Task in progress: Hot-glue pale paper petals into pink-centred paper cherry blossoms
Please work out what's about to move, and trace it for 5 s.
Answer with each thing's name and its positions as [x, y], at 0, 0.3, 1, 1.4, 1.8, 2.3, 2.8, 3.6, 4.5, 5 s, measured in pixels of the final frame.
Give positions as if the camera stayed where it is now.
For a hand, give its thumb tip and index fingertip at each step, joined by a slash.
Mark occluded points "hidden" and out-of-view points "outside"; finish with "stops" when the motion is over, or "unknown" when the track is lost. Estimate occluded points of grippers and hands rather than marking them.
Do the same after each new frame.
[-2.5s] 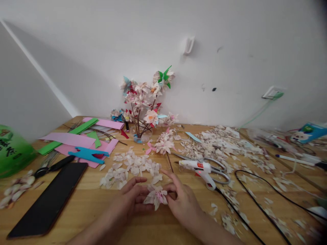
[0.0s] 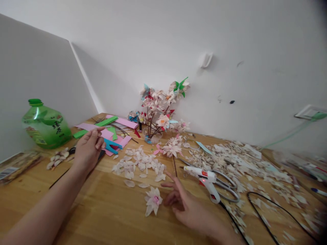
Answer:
white hot glue gun: [203, 175] [203, 175] [203, 174] [204, 175] [201, 179] [201, 179] [201, 184] [195, 191] stops
pale paper petal: hidden hidden hidden hidden hidden hidden [148, 160] [160, 176] [158, 178] [159, 178]
left hand: [100, 130]/[104, 128] [112, 137]/[118, 137] [123, 188]/[136, 175] [154, 168]/[157, 157] [154, 166]/[159, 155] [151, 163]/[154, 156] [148, 163]/[151, 153] [159, 176]/[151, 155] [158, 178]/[153, 160] [158, 180]/[154, 161]
right hand: [177, 209]/[166, 173] [190, 204]/[181, 187] [199, 185]/[199, 178] [199, 182]/[196, 179] [198, 185]/[194, 180] [197, 184]/[195, 180] [203, 188]/[198, 181] [186, 197]/[189, 202] [186, 198]/[189, 205] [187, 198]/[192, 205]

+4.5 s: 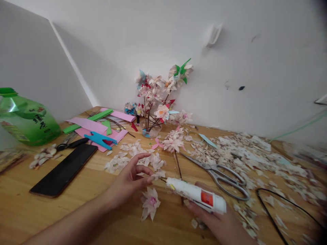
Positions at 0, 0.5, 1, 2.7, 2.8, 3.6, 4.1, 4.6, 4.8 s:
pink-centred paper blossom: [151, 203] [151, 203] [151, 203] [151, 203] [151, 203] [160, 227] [172, 213] [167, 214] [167, 214]
white hot glue gun: [198, 195] [199, 195] [201, 195] hidden [212, 178] [215, 176] stops
pale paper petal: [155, 177] [156, 177] [157, 177] [145, 166] [146, 166] [148, 172] [149, 174] [159, 202] [158, 202]
left hand: [154, 177]/[150, 155] [155, 179]/[151, 156] [155, 178]/[152, 157] [144, 165]/[142, 149] [144, 165]/[143, 150] [145, 171]/[146, 156] [147, 174]/[148, 157] [159, 202]/[161, 177] [160, 203]/[161, 177]

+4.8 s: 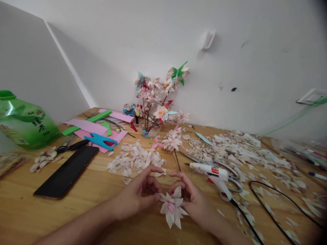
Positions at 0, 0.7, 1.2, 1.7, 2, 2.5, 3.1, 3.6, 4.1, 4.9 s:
pink-centred paper blossom: [172, 206] [172, 205] [172, 207] [174, 190] [173, 191] [172, 189] [172, 180] [173, 182] [173, 183] [171, 184]
left hand: [164, 198]/[164, 174] [161, 201]/[164, 177] [164, 202]/[165, 178] [155, 189]/[160, 162] [154, 196]/[160, 162] [152, 199]/[161, 161] [149, 195]/[157, 158] [147, 194]/[155, 161] [146, 197]/[155, 160] [144, 170]/[145, 152]
right hand: [173, 205]/[169, 177] [166, 203]/[171, 179] [165, 208]/[170, 182] [169, 192]/[180, 175] [167, 192]/[179, 175] [167, 189]/[175, 177] [167, 187]/[178, 173] [172, 187]/[183, 172] [174, 186]/[183, 170] [176, 190]/[179, 170]

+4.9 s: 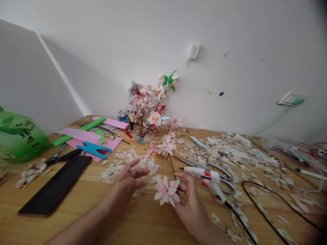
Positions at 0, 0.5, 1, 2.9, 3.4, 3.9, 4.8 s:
pink-centred paper blossom: [167, 191] [158, 206] [157, 217] [161, 219] stops
left hand: [138, 178]/[139, 160] [71, 139]/[91, 134] [104, 142]/[95, 136] unknown
right hand: [171, 196]/[173, 176] [167, 209]/[158, 180] [167, 216]/[159, 181] [201, 187]/[201, 174] unknown

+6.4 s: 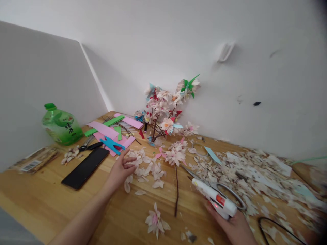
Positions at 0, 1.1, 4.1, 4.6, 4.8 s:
white hot glue gun: [215, 197] [191, 201] hidden hidden hidden
pale paper petal: [135, 163] [160, 174] [161, 182] stops
left hand: [138, 165]/[130, 150] [160, 175]/[150, 163] [161, 180]/[150, 170] stops
right hand: [208, 203]/[206, 198] [185, 205]/[187, 210] unknown

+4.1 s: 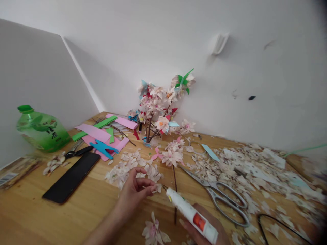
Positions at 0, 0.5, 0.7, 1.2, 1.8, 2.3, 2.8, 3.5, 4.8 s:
pink-centred paper blossom: [154, 231] [154, 231] [154, 231] [154, 231] [154, 231] [154, 238] [174, 218] [176, 220] [174, 224]
white hot glue gun: hidden hidden hidden [194, 202] [206, 195] stops
pale paper petal: [158, 188] [157, 188] [158, 188] [150, 180] [143, 176] [142, 177] [155, 188] [163, 209] [166, 213]
left hand: [157, 186]/[145, 175] [158, 184]/[145, 174] [157, 185]/[145, 175] [150, 179]/[140, 171] [143, 175]/[136, 169] [142, 175]/[135, 170] [155, 188]/[147, 176] [163, 209]/[158, 189] [164, 212]/[157, 191]

